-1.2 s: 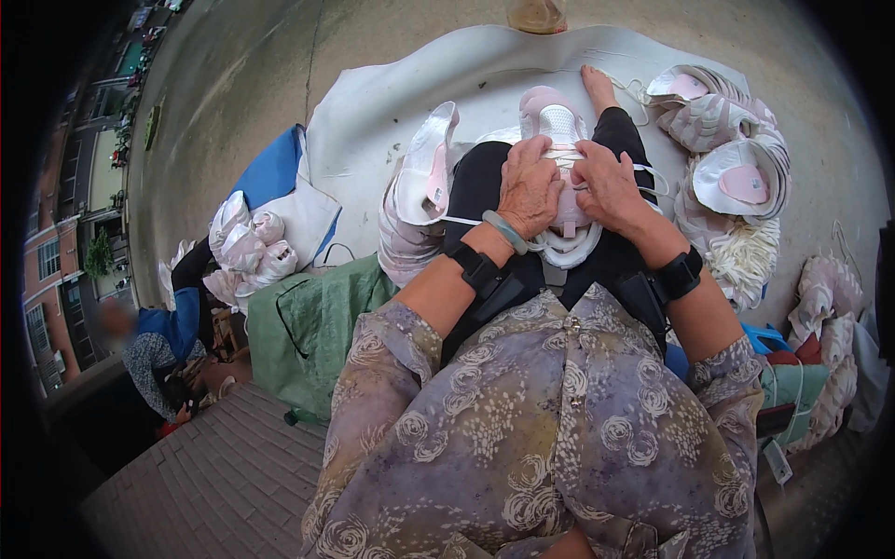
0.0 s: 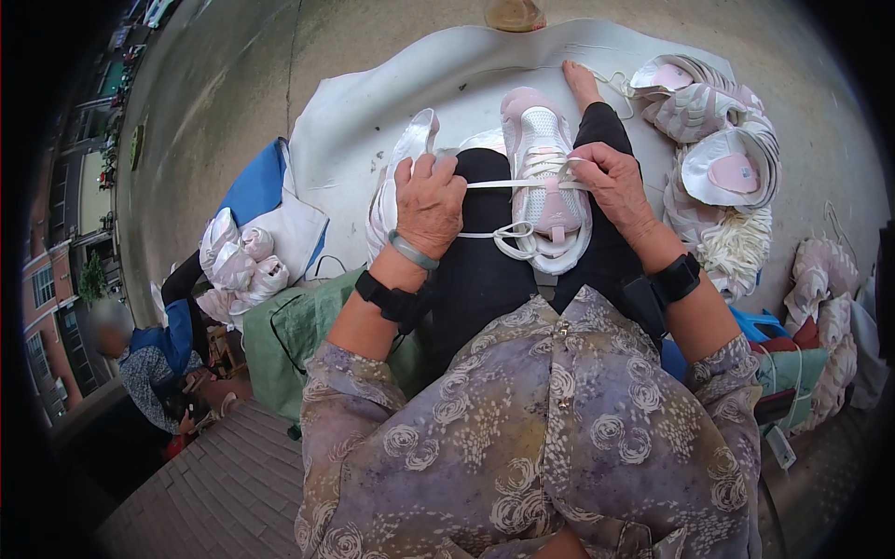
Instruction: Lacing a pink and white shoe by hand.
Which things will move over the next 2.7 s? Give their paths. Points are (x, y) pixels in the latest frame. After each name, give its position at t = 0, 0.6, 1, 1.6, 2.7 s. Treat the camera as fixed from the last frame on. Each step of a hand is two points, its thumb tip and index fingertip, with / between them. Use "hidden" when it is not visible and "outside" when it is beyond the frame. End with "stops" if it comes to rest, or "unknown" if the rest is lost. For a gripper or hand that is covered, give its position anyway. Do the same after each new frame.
left hand: (457, 190)/(457, 189) (369, 225)/(366, 216) (359, 247)/(356, 242) (325, 248)/(329, 255) (504, 182)/(500, 190)
right hand: (579, 162)/(579, 163) (608, 199)/(610, 189) (644, 202)/(642, 193) (758, 184)/(753, 185) (597, 176)/(592, 184)

